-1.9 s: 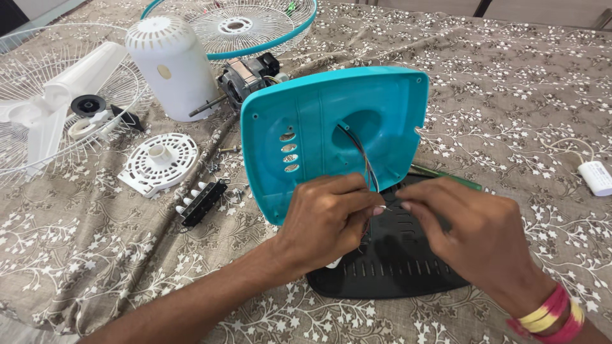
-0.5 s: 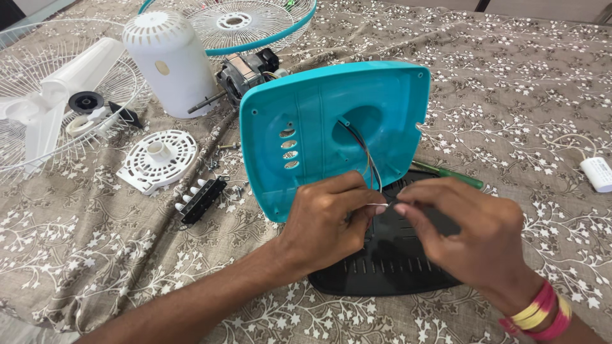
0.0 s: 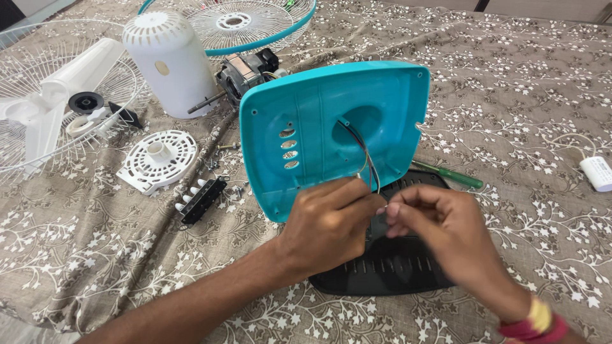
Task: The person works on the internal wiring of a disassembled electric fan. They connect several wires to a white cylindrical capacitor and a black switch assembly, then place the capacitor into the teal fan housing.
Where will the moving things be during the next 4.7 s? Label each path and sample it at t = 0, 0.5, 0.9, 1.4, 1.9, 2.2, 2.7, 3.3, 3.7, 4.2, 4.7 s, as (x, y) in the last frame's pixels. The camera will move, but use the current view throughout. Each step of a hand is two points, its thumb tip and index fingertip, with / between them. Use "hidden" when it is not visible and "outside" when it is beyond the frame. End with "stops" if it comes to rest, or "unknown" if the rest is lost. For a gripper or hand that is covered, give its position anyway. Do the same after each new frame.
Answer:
white cylindrical capacitor: hidden hidden hidden hidden hidden (352, 222) (340, 248) (358, 254) (358, 252) (359, 250) (350, 244)
left hand: (367, 212)/(378, 208) (365, 211)/(378, 205) (370, 211)/(379, 203) (365, 209)/(380, 206) (377, 214)/(384, 210) (391, 217)/(387, 187) (382, 206)/(354, 204) (388, 212)/(386, 196) (406, 233)/(405, 213) (396, 217)/(405, 204) (383, 199)/(386, 186)
right hand: (396, 210)/(391, 213) (403, 219)/(401, 207) (397, 218)/(402, 203) (392, 210)/(391, 206) (397, 208)/(399, 205) (413, 204)/(414, 206) (420, 209)/(413, 223) (425, 193)/(419, 198) (415, 247)/(409, 233) (408, 234)/(406, 223) (418, 236)/(417, 224)

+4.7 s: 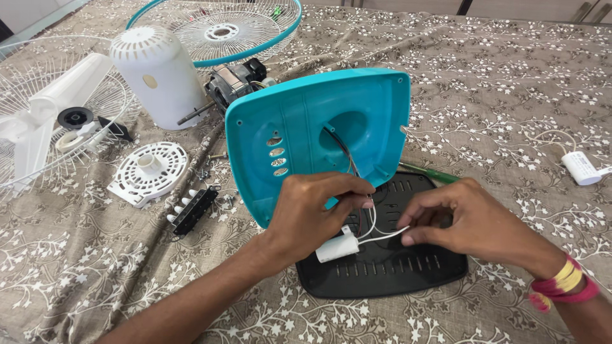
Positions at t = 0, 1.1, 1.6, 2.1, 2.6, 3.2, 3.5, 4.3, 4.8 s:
white cylindrical capacitor: (337, 248) (341, 253) (349, 248) (344, 246) (329, 247) (311, 237) (318, 236) (328, 249) (328, 252)
bundle of colored fan wires: (355, 170) (353, 179) (349, 174) (344, 172) (354, 194) (351, 187) (357, 183) (366, 173) (362, 171)
left hand: (366, 203)/(369, 190) (359, 210)/(382, 200) (373, 203)/(378, 194) (376, 207)/(378, 201) (351, 183)/(350, 187) (343, 175)/(343, 179) (349, 177)/(357, 159) (354, 198)/(367, 189) (366, 209)/(372, 193)
right hand: (404, 238)/(403, 226) (386, 210)/(377, 209) (388, 205)/(384, 203) (388, 204)/(402, 194) (419, 172)/(413, 174) (368, 229)/(369, 197) (380, 220)/(380, 202) (423, 192)/(419, 177) (434, 186)/(421, 173)

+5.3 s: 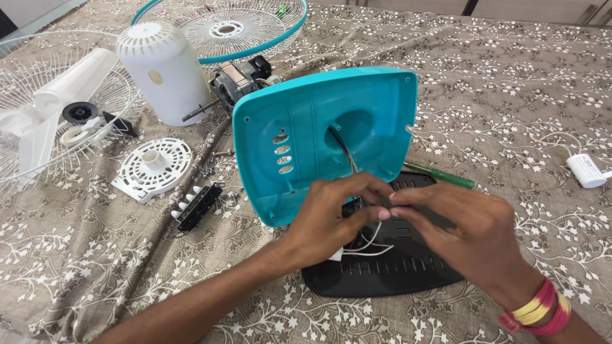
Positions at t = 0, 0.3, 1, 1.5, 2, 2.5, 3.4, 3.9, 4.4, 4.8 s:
left hand: (387, 215)/(391, 194) (381, 206)/(381, 199) (369, 191)/(376, 183) (383, 208)/(388, 201) (372, 214)/(382, 211) (375, 205)/(377, 202) (364, 201)/(370, 195) (375, 216)/(380, 209) (356, 201)/(370, 197) (361, 206)/(371, 200)
right hand: (399, 214)/(401, 197) (403, 204)/(404, 187) (401, 205)/(406, 181) (408, 203)/(408, 198) (419, 189)/(412, 225) (401, 211)/(396, 196) (397, 215)/(399, 188) (394, 217)/(397, 221) (400, 202)/(400, 203) (396, 212)/(397, 199)

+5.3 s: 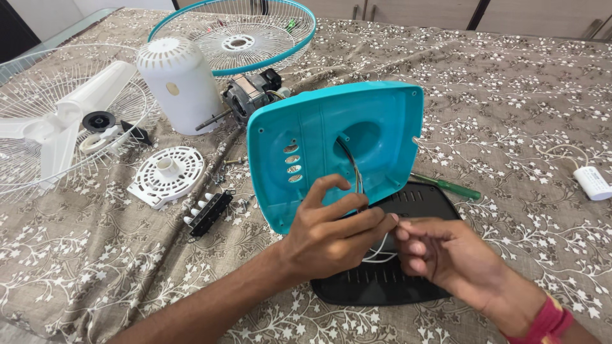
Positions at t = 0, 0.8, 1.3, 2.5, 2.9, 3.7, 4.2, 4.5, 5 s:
bundle of colored fan wires: (359, 180) (354, 175) (358, 178) (360, 180) (358, 186) (358, 176) (359, 178) (359, 176) (363, 212)
left hand: (380, 228)/(391, 220) (380, 220)/(381, 215) (382, 226)/(388, 223) (385, 226)/(392, 220) (381, 231)/(386, 224) (379, 218)/(384, 216) (378, 223)/(392, 224) (375, 216)/(381, 212) (361, 196)/(375, 198)
right hand: (411, 217)/(398, 228) (413, 226)/(405, 214) (405, 218)/(402, 233) (403, 220)/(411, 216) (404, 221)/(395, 237) (417, 231)/(403, 215) (411, 228)/(411, 233) (420, 205)/(416, 227) (392, 238)/(378, 210)

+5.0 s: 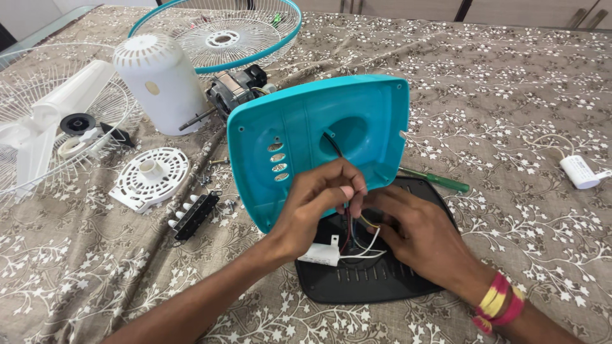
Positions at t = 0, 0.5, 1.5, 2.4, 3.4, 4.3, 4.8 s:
bundle of colored fan wires: (350, 205) (363, 194) (347, 193) (346, 198) stops
left hand: (347, 190)/(361, 192) (340, 166)/(368, 186) (376, 201)/(380, 202) (364, 197)/(368, 198) (368, 203)/(371, 198) stops
right hand: (381, 230)/(366, 203) (403, 209)/(390, 199) (397, 206)/(398, 194) (420, 199)/(424, 173) (413, 204)/(417, 206) (405, 211)/(407, 201) (413, 198)/(415, 215)

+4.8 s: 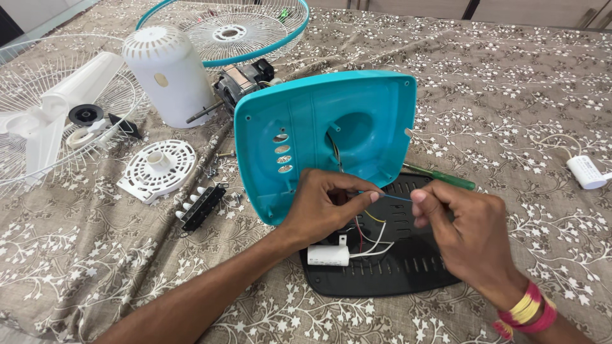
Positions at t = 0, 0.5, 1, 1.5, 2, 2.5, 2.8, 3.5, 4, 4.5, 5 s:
bundle of colored fan wires: (356, 193) (356, 193) (356, 194) (355, 196) (361, 190) (369, 187) (374, 189) (349, 166) (346, 171) (344, 164) (351, 173)
left hand: (375, 197)/(375, 194) (373, 194)/(373, 192) (375, 198)/(375, 194) (350, 158)/(372, 145) (336, 174)/(349, 171) (349, 170)/(359, 167) (371, 190)/(385, 170) (386, 210)/(393, 200) (382, 212)/(387, 205) (380, 207)/(385, 203) (381, 214)/(387, 209)
right hand: (418, 193)/(420, 211) (407, 216)/(417, 188) (416, 201)/(421, 199) (486, 174)/(442, 196) (379, 261)/(359, 243) (378, 233)/(370, 223) (395, 200)/(396, 194) (402, 205)/(408, 195) (417, 196)/(421, 233) (410, 216)/(408, 202) (410, 210)/(408, 228)

